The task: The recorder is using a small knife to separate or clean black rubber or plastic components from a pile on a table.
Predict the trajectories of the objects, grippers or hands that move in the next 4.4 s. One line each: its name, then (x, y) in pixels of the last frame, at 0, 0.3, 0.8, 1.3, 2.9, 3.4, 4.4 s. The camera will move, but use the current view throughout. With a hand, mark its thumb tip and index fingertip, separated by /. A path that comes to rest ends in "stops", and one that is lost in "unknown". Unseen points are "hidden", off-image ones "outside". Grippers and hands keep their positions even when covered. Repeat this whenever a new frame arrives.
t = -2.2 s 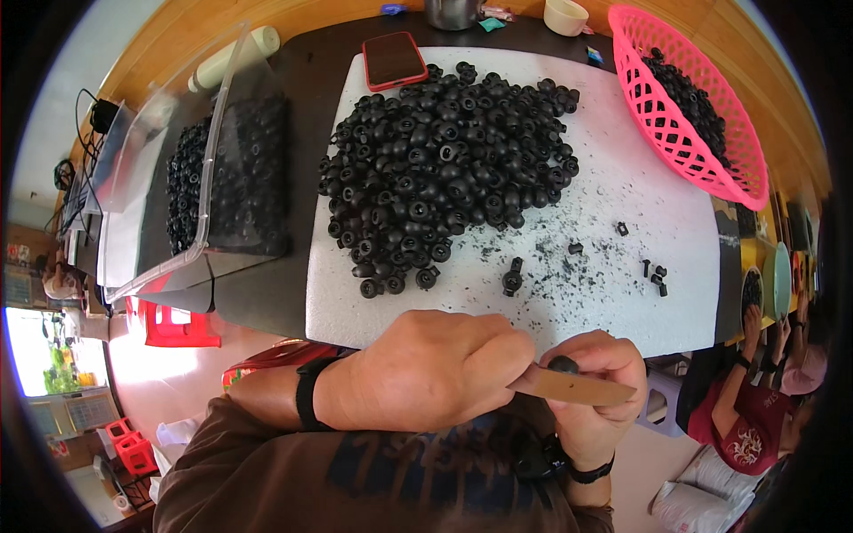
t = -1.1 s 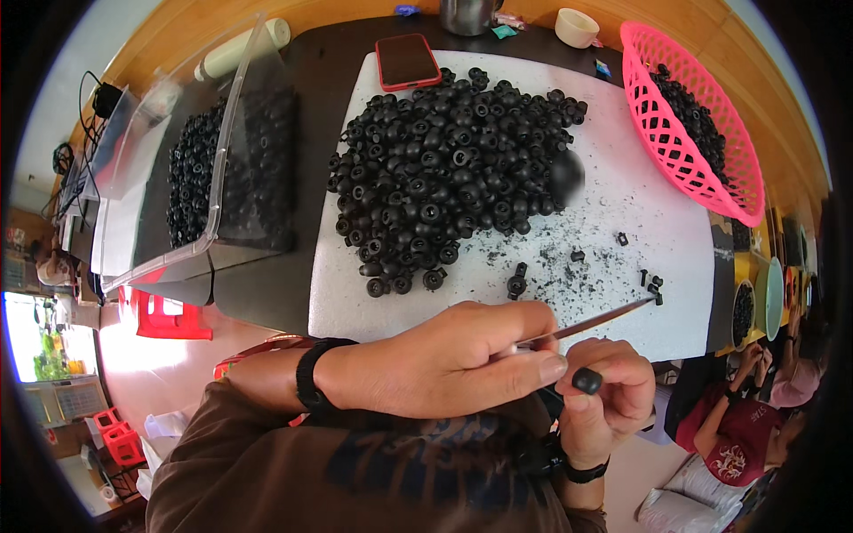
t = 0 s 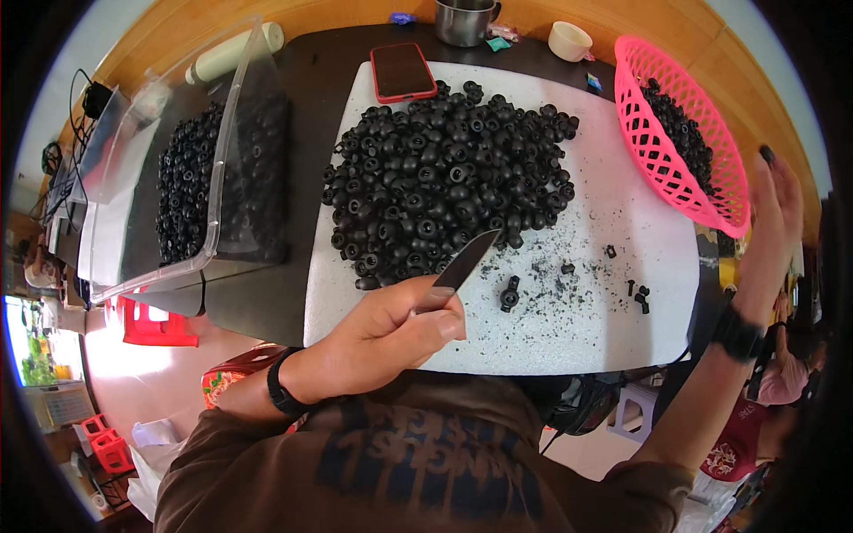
small knife: (449, 280) (416, 274) (422, 282) (487, 308) (523, 388) (530, 395) (560, 369)
round black plastic part: hidden hidden (520, 272) (496, 352) (541, 374) (547, 383) (553, 404)
left hand: (456, 319)/(458, 337) (422, 311)/(430, 326) (419, 324)/(420, 329) (469, 355)/(464, 341) (489, 379)/(482, 370) (489, 386)/(480, 375) (544, 401)/(526, 397)
right hand: (755, 168)/(766, 158) (582, 239)/(591, 219) (520, 291)/(527, 270) (486, 369)/(498, 339) (514, 397)/(555, 369) (521, 398)/(553, 382) (524, 409)/(559, 397)

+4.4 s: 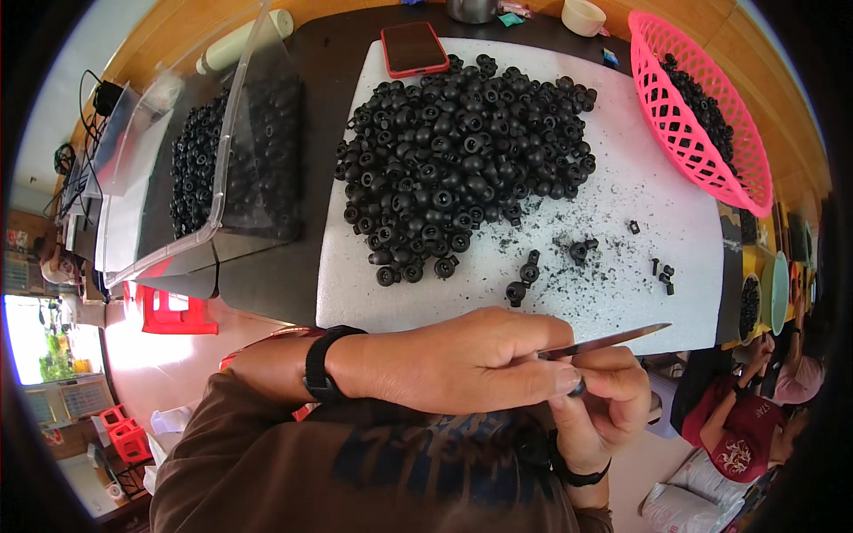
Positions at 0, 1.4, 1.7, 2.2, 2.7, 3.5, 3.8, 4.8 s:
small knife: (584, 348) (572, 342) (581, 343) (568, 380) (565, 375) (469, 298) (488, 304) (554, 365)
round black plastic part: (576, 386) (573, 390) (567, 380) (578, 365) (576, 366) hidden hidden hidden
round black plastic part: (578, 251) (578, 251) (578, 251) (578, 251) (578, 251) (578, 251) (580, 255) (562, 347)
left hand: (567, 382)/(548, 379) (545, 374)/(533, 364) (552, 372)/(542, 367) (534, 377)/(532, 363) (533, 375)/(526, 359) (465, 318)/(467, 317) (468, 322)/(470, 322) (523, 360)/(519, 345)
right hand: (545, 392)/(583, 379) (539, 404)/(584, 387) (536, 391)/(573, 371) (549, 385)/(594, 363) (542, 380)/(588, 364) (661, 211)/(671, 175) (586, 270)/(584, 243) (534, 382)/(576, 339)

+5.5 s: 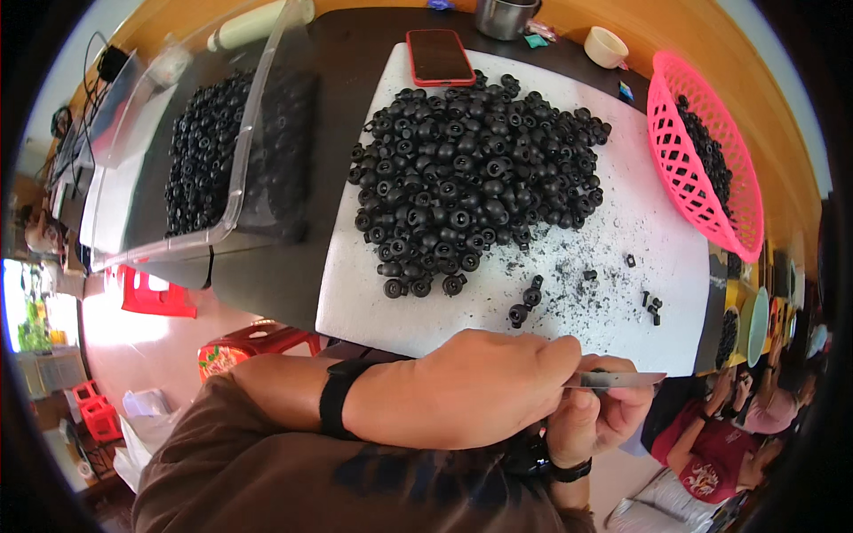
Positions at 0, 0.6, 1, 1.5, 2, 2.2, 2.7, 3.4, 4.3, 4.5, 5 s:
small knife: (589, 380) (616, 371) (617, 365) (489, 264) (487, 294) (495, 335) (516, 337) (519, 342) (502, 316) (508, 312) (514, 308)
round black plastic part: (598, 377) (618, 407) (608, 404) (741, 165) hidden hidden hidden hidden hidden hidden hidden
bunch of black plastic parts: hidden hidden hidden hidden (552, 215) (542, 228) (517, 226) (527, 246) (569, 265) stops
left hand: (550, 390)/(548, 370) (601, 405)/(581, 398) (593, 393)/(573, 398) (480, 312)/(475, 326) (475, 326)/(472, 326) (493, 347)/(490, 347) (488, 357)/(489, 353) (497, 360)/(491, 352) (480, 349)/(480, 348) (489, 346)/(490, 346) (498, 341)/(495, 342)
right hand: (562, 413)/(601, 391) (601, 419)/(623, 392) (593, 424)/(616, 390) (755, 202)/(784, 191) (555, 232)/(563, 174) (549, 261)/(554, 204) (517, 247)/(523, 177) (541, 268)/(536, 230) (576, 323)/(590, 294) (582, 316)/(600, 288) (588, 318)/(602, 292)

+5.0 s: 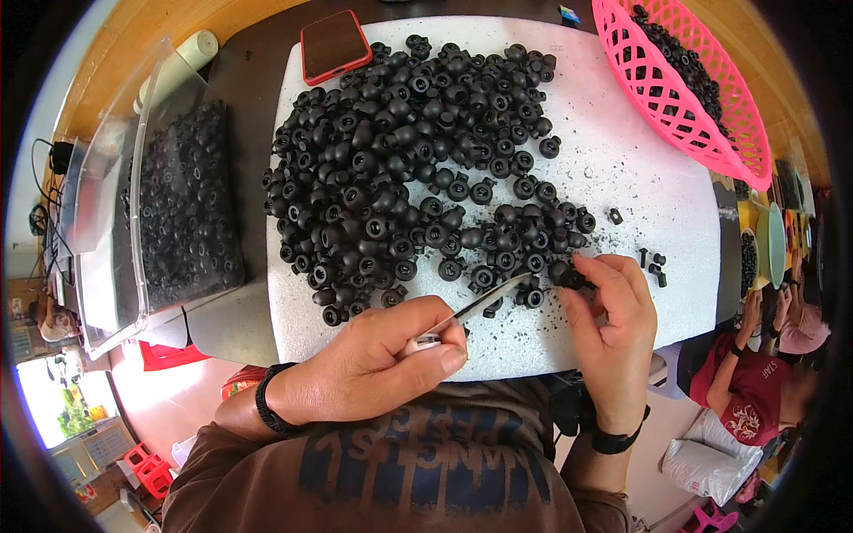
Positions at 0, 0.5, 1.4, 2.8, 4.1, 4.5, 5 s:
small knife: (467, 313) (528, 307) (529, 379) (567, 366) (526, 364) (485, 339) (458, 334)
round black plastic part: (565, 274) (540, 353) (560, 376) (558, 411) (579, 449) (790, 156) hidden
left hand: (451, 357)/(452, 356) (507, 367)/(507, 353) (486, 392)/(492, 371) (542, 413)/(530, 403) (500, 375)/(496, 364) (465, 364)/(459, 357) (437, 358)/(436, 352)
right hand: (573, 296)/(584, 263) (537, 376)/(544, 332) (533, 404)/(565, 360) (534, 421)/(571, 393) (548, 454)/(577, 443) (779, 172)/(789, 156) (531, 315)/(546, 292)

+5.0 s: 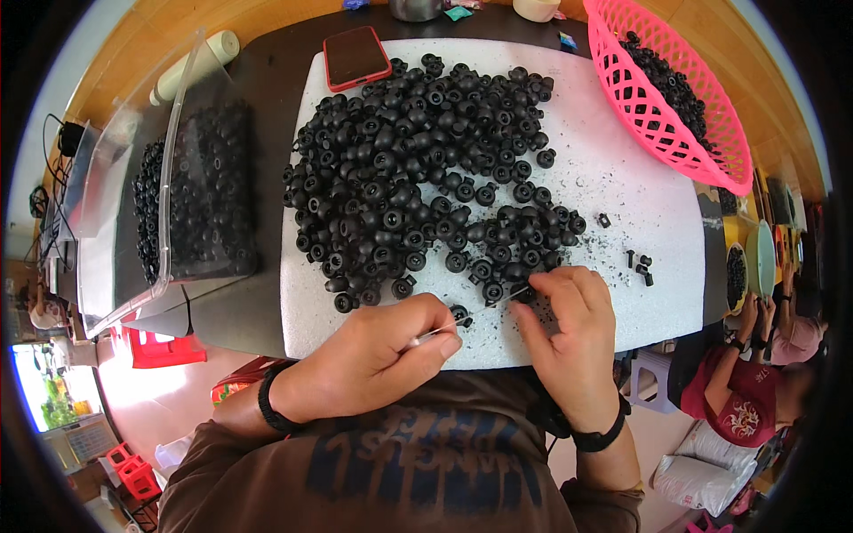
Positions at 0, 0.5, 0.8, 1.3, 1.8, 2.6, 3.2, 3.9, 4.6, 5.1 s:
small knife: (464, 320) (497, 316) (507, 322) (518, 356) (524, 375) (548, 385) (552, 311) (583, 345) (565, 337) (557, 336)
round black plastic part: (524, 292) (519, 349) (518, 361) (525, 355) (528, 363) (553, 378) (598, 403) (575, 397) (572, 384) (583, 383)
left hand: (444, 342)/(442, 337) (490, 364)/(478, 348) (498, 368)/(486, 351) (492, 377)/(491, 354) (485, 379)/(488, 363) (511, 387)/(499, 371) (536, 338)/(517, 326) (564, 389)/(550, 386) (537, 376)/(546, 358) (523, 361)/(547, 323)
right hand: (529, 308)/(543, 285) (512, 368)/(524, 336) (516, 380)/(524, 327) (521, 380)/(525, 337) (524, 388)/(542, 350) (539, 399)/(574, 361) (588, 415)/(614, 381) (549, 407)/(584, 376) (552, 406)/(583, 367) (570, 400)/(591, 364)

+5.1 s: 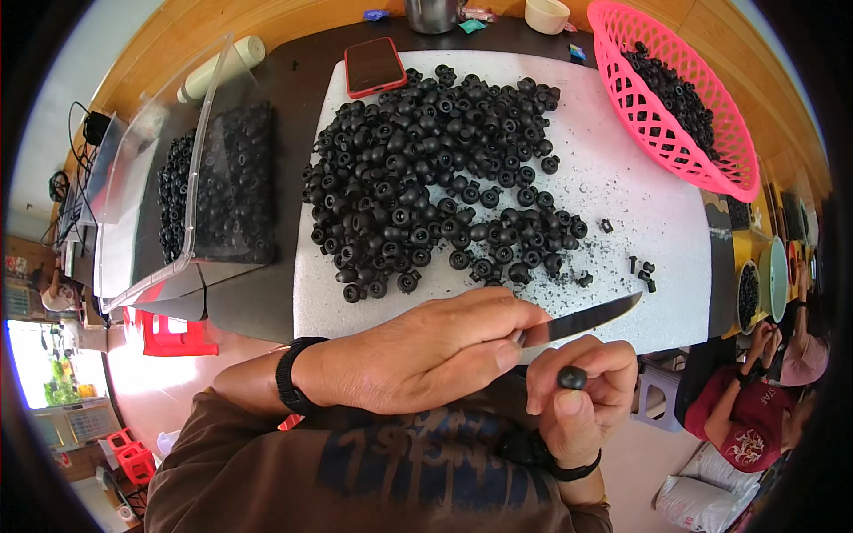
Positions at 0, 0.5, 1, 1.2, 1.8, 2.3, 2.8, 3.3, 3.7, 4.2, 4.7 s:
small knife: (549, 330) (545, 343) (520, 336) (521, 328) (546, 388) (545, 381) (539, 390) (531, 393) (536, 401) stops
round black plastic part: (572, 377) (570, 376) (568, 374) (571, 373) (568, 364) (565, 358) (538, 366) (530, 374) (547, 381) stops
left hand: (513, 352)/(542, 320) (504, 376)/(517, 343) (493, 359)/(515, 312) (484, 341)/(501, 283) (497, 393)/(522, 345) (497, 388)/(521, 348) (490, 393)/(511, 355) (486, 397)/(501, 365) (491, 404)/(506, 374) (491, 413)/(509, 379) (508, 408)/(510, 380)
right hand: (561, 396)/(584, 363) (560, 395)/(584, 362) (556, 395)/(580, 362) (551, 396)/(587, 360) (539, 387)/(587, 363) (565, 377)/(578, 346) (527, 387)/(545, 356) (513, 404)/(535, 368) (531, 406)/(550, 370) (530, 403)/(556, 369) (532, 410)/(553, 371)

